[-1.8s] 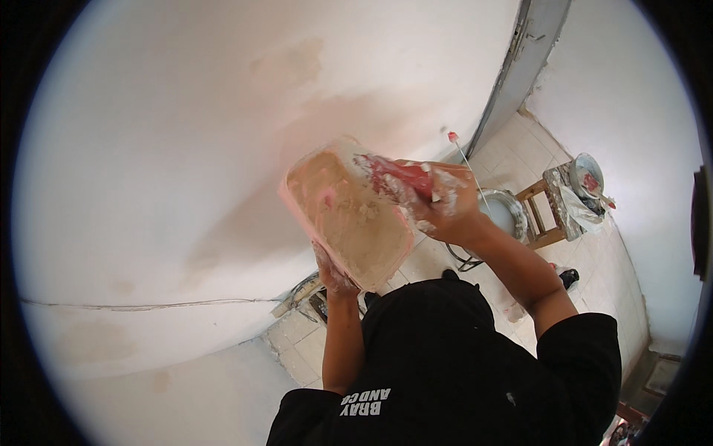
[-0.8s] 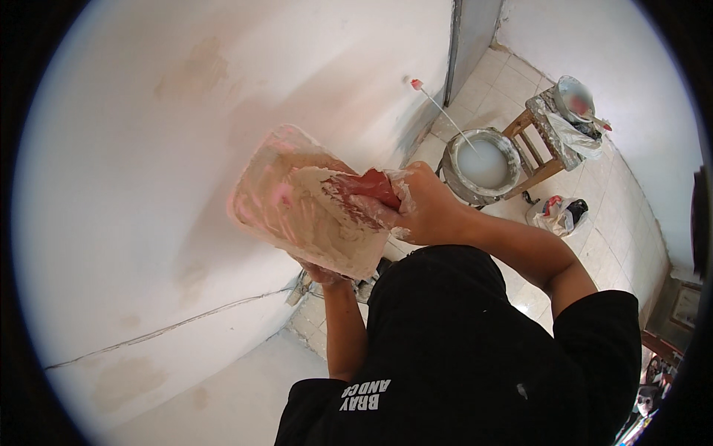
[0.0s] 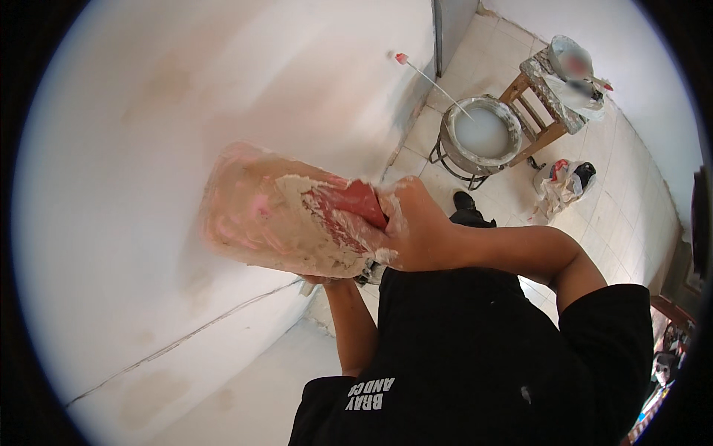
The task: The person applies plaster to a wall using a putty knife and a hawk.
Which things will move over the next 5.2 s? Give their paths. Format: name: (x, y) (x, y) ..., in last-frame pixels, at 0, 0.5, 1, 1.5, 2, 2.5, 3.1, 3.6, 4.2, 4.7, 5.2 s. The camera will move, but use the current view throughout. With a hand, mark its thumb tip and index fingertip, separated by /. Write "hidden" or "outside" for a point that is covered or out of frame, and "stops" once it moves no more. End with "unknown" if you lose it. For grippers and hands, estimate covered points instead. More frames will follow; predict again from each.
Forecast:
pink plastic plaster tub: (284, 214) (292, 202) (293, 200) (315, 243) (370, 236) (390, 227) (389, 221) (390, 227) stops
red putty knife: (336, 206) (344, 197) (336, 181) (374, 153) (416, 156) (416, 131) (419, 140) (402, 137) (416, 127) (411, 134) (395, 143)
left hand: (287, 247)/(285, 207) (288, 255)/(280, 211) (290, 247)/(286, 203) (302, 271)/(313, 238) (359, 240)/(380, 227) (382, 230)/(399, 221) (388, 223)/(404, 216) (386, 228)/(405, 222) stops
right hand: (356, 230)/(369, 222) (343, 192)/(343, 189) (341, 170)/(341, 172) (387, 145)/(381, 140) (415, 155)/(417, 153) (415, 129)/(414, 133) (418, 145)/(421, 142) (404, 147)/(403, 138) (409, 127)/(409, 126) (411, 137)/(411, 131) (395, 152)/(392, 144)

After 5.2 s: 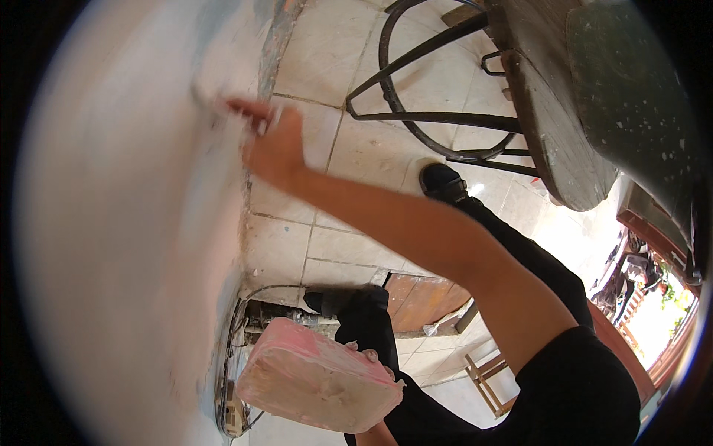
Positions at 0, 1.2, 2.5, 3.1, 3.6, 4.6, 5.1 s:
pink plastic plaster tub: (319, 377) (319, 376) (316, 382) (310, 379) (301, 388) (297, 389) (299, 397)
red putty knife: (237, 107) (262, 26) (271, 42) (281, 84) (281, 106) (208, 231) (239, 126)
left hand: (317, 375)/(350, 345) (315, 381)/(344, 345) (313, 388)/(324, 355) (308, 382)/(337, 349) (306, 389)/(325, 353) (300, 391)/(324, 361) (301, 395)/(327, 369)
right hand: (245, 136)/(229, 113) (254, 49)/(246, 24) (261, 59)/(257, 47) (265, 104)/(268, 83) (284, 119)/(277, 109) (233, 234)/(211, 200) (244, 149)/(238, 133)

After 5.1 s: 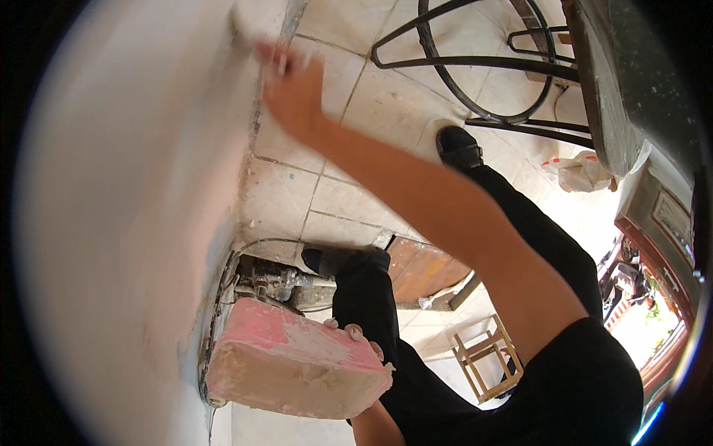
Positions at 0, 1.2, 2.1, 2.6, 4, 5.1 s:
pink plastic plaster tub: (297, 361) (297, 367) (298, 353) (300, 339) (396, 272) (310, 322)
red putty knife: (262, 50) (322, 138) (361, 213) (469, 269) (505, 326) (262, 99)
left hand: (300, 359)/(334, 328) (297, 370)/(311, 331) (299, 359)/(316, 312) (276, 392)/(288, 329) (362, 348)/(381, 269) (310, 319)/(333, 288)
right hand: (263, 75)/(259, 59) (320, 136)/(316, 137) (364, 218)/(362, 214) (494, 280)/(490, 243) (524, 335)/(504, 311) (253, 118)/(263, 80)

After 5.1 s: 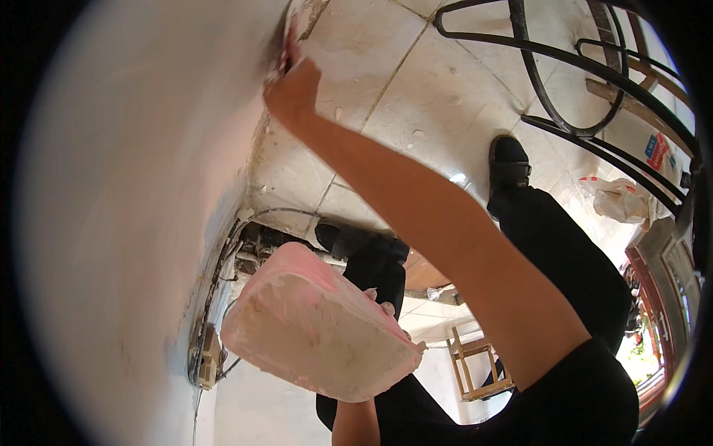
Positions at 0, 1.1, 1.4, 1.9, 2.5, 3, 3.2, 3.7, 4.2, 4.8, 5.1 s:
pink plastic plaster tub: (319, 326) (315, 333) (317, 334) (309, 331) (302, 336) (294, 340) (294, 336) (286, 315) (312, 252) (354, 227) (356, 253)
red putty knife: (290, 47) (324, 76) (330, 29) (288, 90) (275, 89) (296, 84) (275, 112) (420, 177) (418, 395) (424, 354) (436, 346)
left hand: (319, 323)/(350, 289) (314, 324)/(357, 292) (317, 330)/(359, 300) (312, 326)/(349, 295) (308, 330)/(344, 303) (300, 332)/(337, 302) (300, 328)/(338, 305) (295, 324)/(330, 285) (307, 311)/(326, 251) (321, 314)/(327, 242) (306, 324)/(334, 256)
right hand: (276, 69)/(294, 25) (332, 68)/(326, 68) (330, 32)/(338, 37) (292, 105)/(291, 98) (272, 105)/(280, 102) (294, 91)/(301, 94) (267, 123)/(276, 127) (436, 178)/(440, 152) (446, 401)/(449, 390) (426, 385)/(419, 367) (431, 371)/(419, 351)

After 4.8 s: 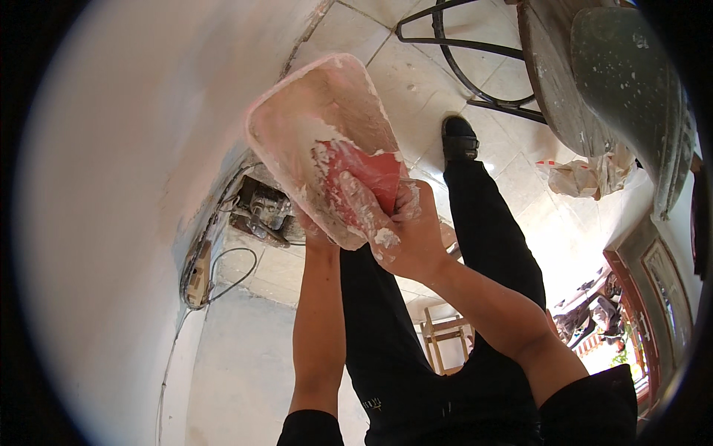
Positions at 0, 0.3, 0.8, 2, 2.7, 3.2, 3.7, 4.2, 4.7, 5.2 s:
pink plastic plaster tub: (323, 143) (323, 159) hidden (290, 228) (290, 223) (290, 223) (287, 231) (286, 230) (284, 229) (276, 233)
red putty knife: (348, 178) (359, 188) (359, 181) (327, 23) (346, 20) (349, 27) (295, 53) (310, 34) (280, 113) (309, 24)
right hand: (350, 202)/(347, 195) (355, 202)/(351, 196) (362, 190)/(351, 194) (320, 29)/(322, 28) (355, 21)/(350, 17) (343, 33)/(356, 34) (291, 64)/(294, 57) (303, 44)/(313, 46) (276, 116)/(275, 107) (301, 30)/(306, 31)

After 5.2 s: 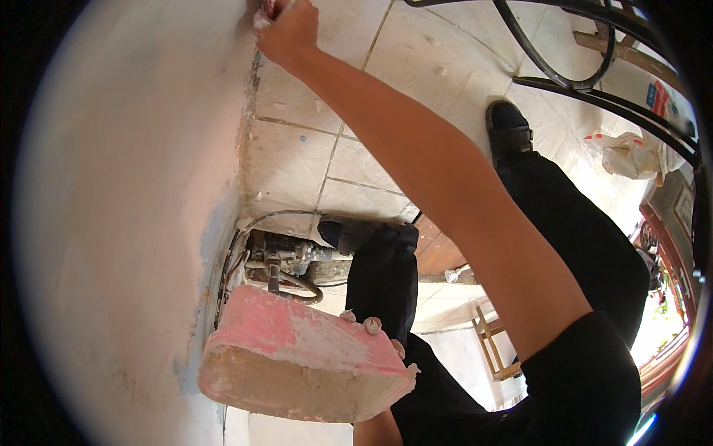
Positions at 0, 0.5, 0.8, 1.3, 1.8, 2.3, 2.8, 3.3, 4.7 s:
pink plastic plaster tub: (305, 357) (312, 337) (315, 333) (320, 324) (330, 309) (337, 323) (342, 309) (319, 333) hidden
red putty knife: (269, 9) (359, 103) (544, 374) outside hidden outside outside hidden outside
left hand: (314, 342)/(346, 307) (309, 315)/(332, 272) unknown
right hand: (258, 21)/(266, 21) (373, 94)/(359, 75) (559, 398)/(557, 314) unknown

